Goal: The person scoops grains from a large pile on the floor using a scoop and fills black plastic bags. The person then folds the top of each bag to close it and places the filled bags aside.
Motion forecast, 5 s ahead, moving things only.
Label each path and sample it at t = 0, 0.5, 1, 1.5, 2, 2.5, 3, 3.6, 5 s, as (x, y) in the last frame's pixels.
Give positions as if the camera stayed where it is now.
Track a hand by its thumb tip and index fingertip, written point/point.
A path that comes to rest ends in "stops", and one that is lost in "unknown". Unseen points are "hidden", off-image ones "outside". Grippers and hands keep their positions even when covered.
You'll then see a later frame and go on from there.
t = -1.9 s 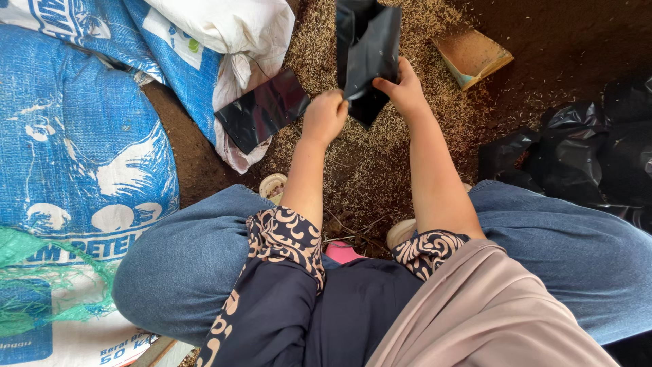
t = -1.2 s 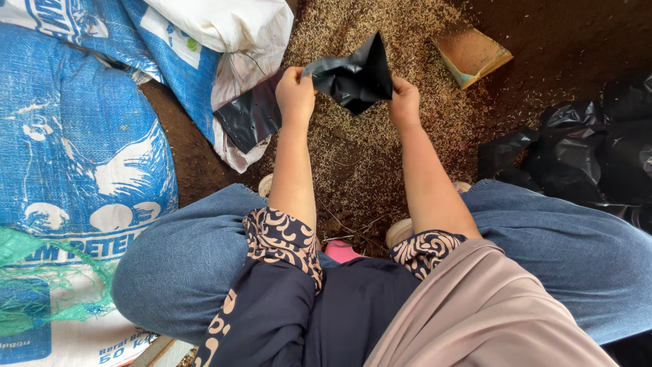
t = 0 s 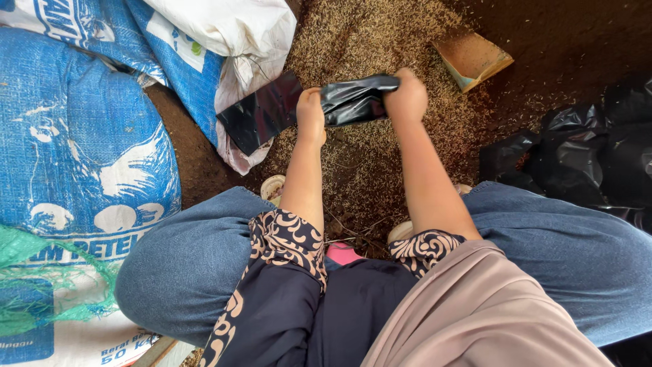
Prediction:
black plastic bag: (354, 100) (354, 104) (356, 113) (344, 93) (340, 75) (335, 30) (329, 42) (342, 14) (341, 9)
yellowish plastic scoop: (472, 59) (472, 59) (472, 59) (472, 59) (472, 59) (472, 59) (482, 50) (444, 50) (429, 54)
left hand: (319, 93)/(325, 89) (326, 97)/(325, 100) (324, 121)/(316, 109) (320, 101)/(314, 92) (310, 74)/(310, 62) (305, 38)/(292, 44) (340, 73)/(315, 63) (375, 48)/(353, 46) (327, 17)/outside
right hand: (393, 83)/(395, 81) (373, 103)/(382, 92) (391, 107)/(388, 96) (371, 78)/(368, 70) (343, 104)/(338, 79) (483, 41)/(502, 55) (497, 51)/outside (465, 43)/outside (448, 22)/(451, 27)

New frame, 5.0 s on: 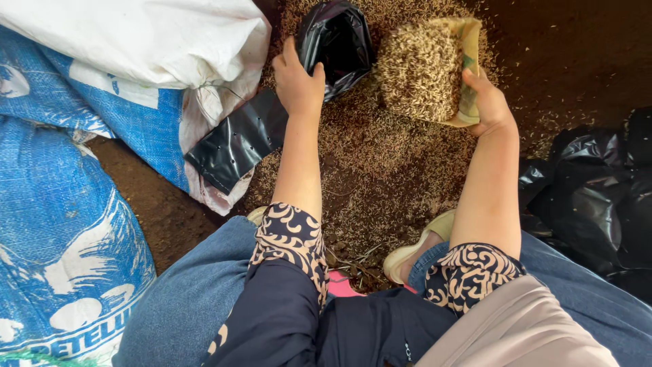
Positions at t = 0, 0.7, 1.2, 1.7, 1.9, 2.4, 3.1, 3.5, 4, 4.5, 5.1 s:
black plastic bag: (335, 49) (364, 63) (336, 85) (339, 86) (339, 86) (339, 86) (333, 82) (324, 82) (329, 84) (304, 98) (308, 100)
yellowish plastic scoop: (436, 71) (423, 65) (368, 56) (465, 75) (489, 83) (462, 105) (454, 86) (368, 88) (388, 81) (430, 121) (430, 121)
left hand: (319, 64)/(290, 35) (375, 98)/(373, 84) (324, 106)/(321, 96) (298, 122)/(310, 114) (335, 139)/(322, 132) (395, 123)/(368, 111) (356, 83)/(357, 72) (317, 98)/(307, 89) (299, 86)/(298, 83) (258, 89)/(263, 86) (263, 88)/(269, 86)
right hand: (466, 72)/(468, 68) (423, 62)/(453, 45) (357, 88)/(385, 33) (485, 89)/(507, 25) (509, 109)/(520, 47) (470, 124)/(489, 79) (464, 100)/(477, 67) (393, 76)/(419, 44) (421, 69)/(457, 13) (402, 90)/(399, 85) (347, 128)/(355, 106)

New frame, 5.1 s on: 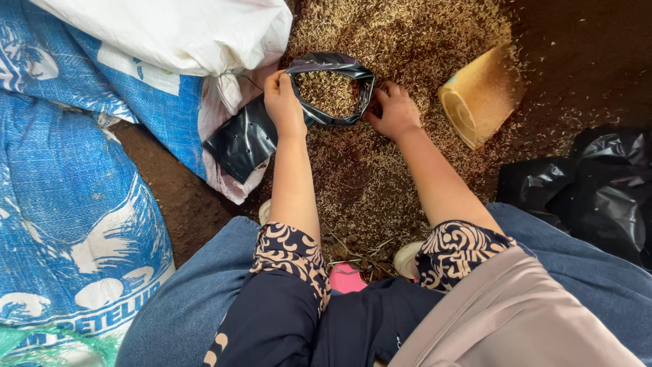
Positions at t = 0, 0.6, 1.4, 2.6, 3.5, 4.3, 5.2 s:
black plastic bag: (329, 89) (339, 86) (385, 79) (393, 71) (401, 67) (408, 68) (402, 73)
left hand: (284, 76)/(290, 74) (300, 79)/(301, 77) (356, 67)/(330, 63) (362, 58)/(371, 68) (360, 103)/(358, 93) (380, 82)/(377, 96) (380, 76)/(364, 73)
right hand: (368, 119)/(376, 95) (378, 80)/(381, 78) (424, 64)/(440, 49) (389, 68)/(394, 62) (417, 75)/(407, 78) (384, 91)/(382, 101) (390, 92)/(393, 96)

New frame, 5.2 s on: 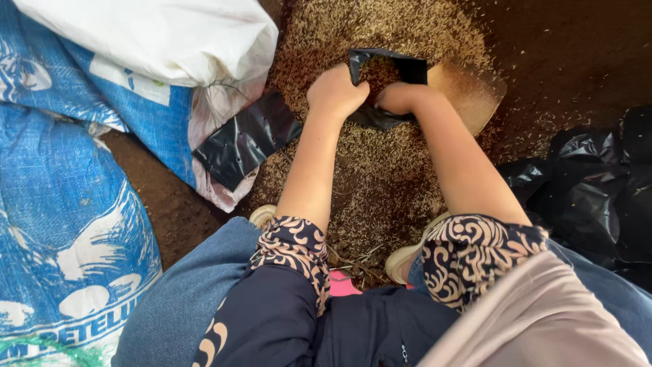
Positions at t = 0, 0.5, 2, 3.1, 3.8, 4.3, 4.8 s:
black plastic bag: (385, 84) (377, 89) (391, 72) (412, 63) (398, 74) (391, 80) (388, 85)
left hand: (363, 87)/(348, 84) (359, 55)/(356, 57) (399, 98)/(395, 101) (361, 80)/(359, 74) (390, 127)/(389, 120) (345, 101)/(345, 93) (349, 80)/(340, 97)
right hand: (374, 102)/(377, 106) (405, 103)/(412, 110) (395, 98)/(393, 104) (450, 55)/(454, 47) (426, 73)/(431, 82) (416, 102)/(425, 110) (405, 77)/(391, 78)

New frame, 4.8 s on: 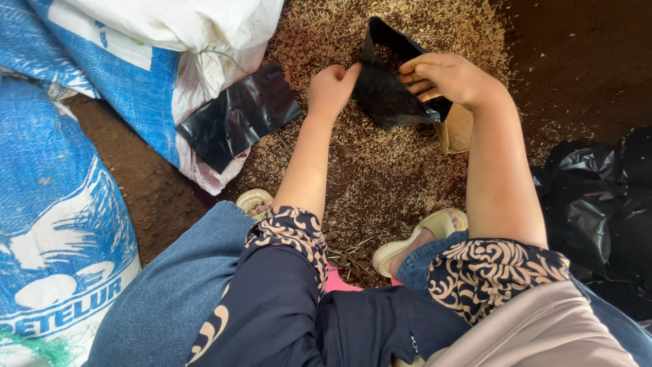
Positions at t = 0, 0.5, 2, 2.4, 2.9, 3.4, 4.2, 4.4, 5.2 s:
black plastic bag: (397, 77) (410, 65) (379, 78) (366, 83) (342, 84) stops
yellowish plastic scoop: (455, 126) (455, 126) (455, 126) (455, 126) (455, 126) (473, 121) (542, 31) (542, 26) (525, 37)
left hand: (357, 68)/(346, 85) (378, 80)/(373, 87) (370, 89)/(359, 103) (324, 84)/(318, 87) (414, 83)/(413, 88) (430, 157)/(425, 132) (440, 102)/(414, 68) (456, 53)/(428, 18) (496, 25)/outside
right hand: (418, 70)/(402, 70) (378, 85)/(376, 80) (405, 54)/(419, 36) (412, 74)/(418, 76) (490, 90)/(517, 109) (477, 106)/(459, 68) (559, 59)/(609, 10) (557, 44)/(611, 4) (541, 36)/(554, 33)

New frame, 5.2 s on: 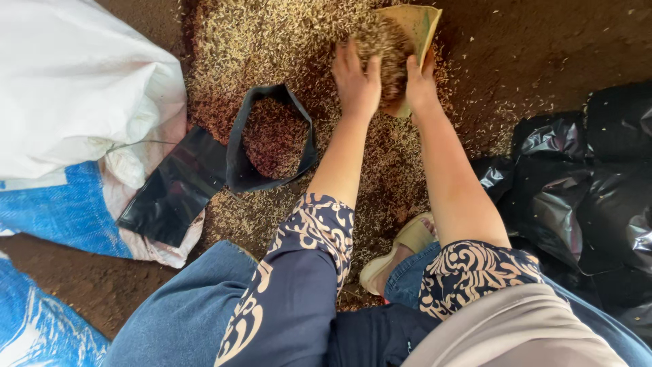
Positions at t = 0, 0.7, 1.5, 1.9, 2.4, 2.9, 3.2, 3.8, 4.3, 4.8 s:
black plastic bag: (271, 139) (275, 141) (296, 160) (292, 149) (286, 150) (307, 154) (287, 155) (283, 143) (270, 139) (266, 151)
yellowish plastic scoop: (403, 56) (365, 77) (300, 136) (281, 119) (361, 89) (357, 98) stops
left hand: (375, 54)/(350, 37) (249, 129)/(226, 118) (262, 176)/(256, 180) (261, 176)/(251, 180) (260, 177)/(242, 176) (272, 173)/(271, 177) (238, 171)/(233, 174) (235, 167)/(234, 173) (225, 165)/(223, 169) (238, 194)/(236, 201)
right hand: (414, 52)/(428, 44) (383, 68)/(395, 70) (303, 136)/(328, 123) (263, 155)/(306, 116) (354, 95)/(394, 74) (327, 150)/(338, 152) (321, 155)/(329, 154) (313, 137)/(320, 139) (300, 137)/(307, 133) (294, 136)/(300, 134)

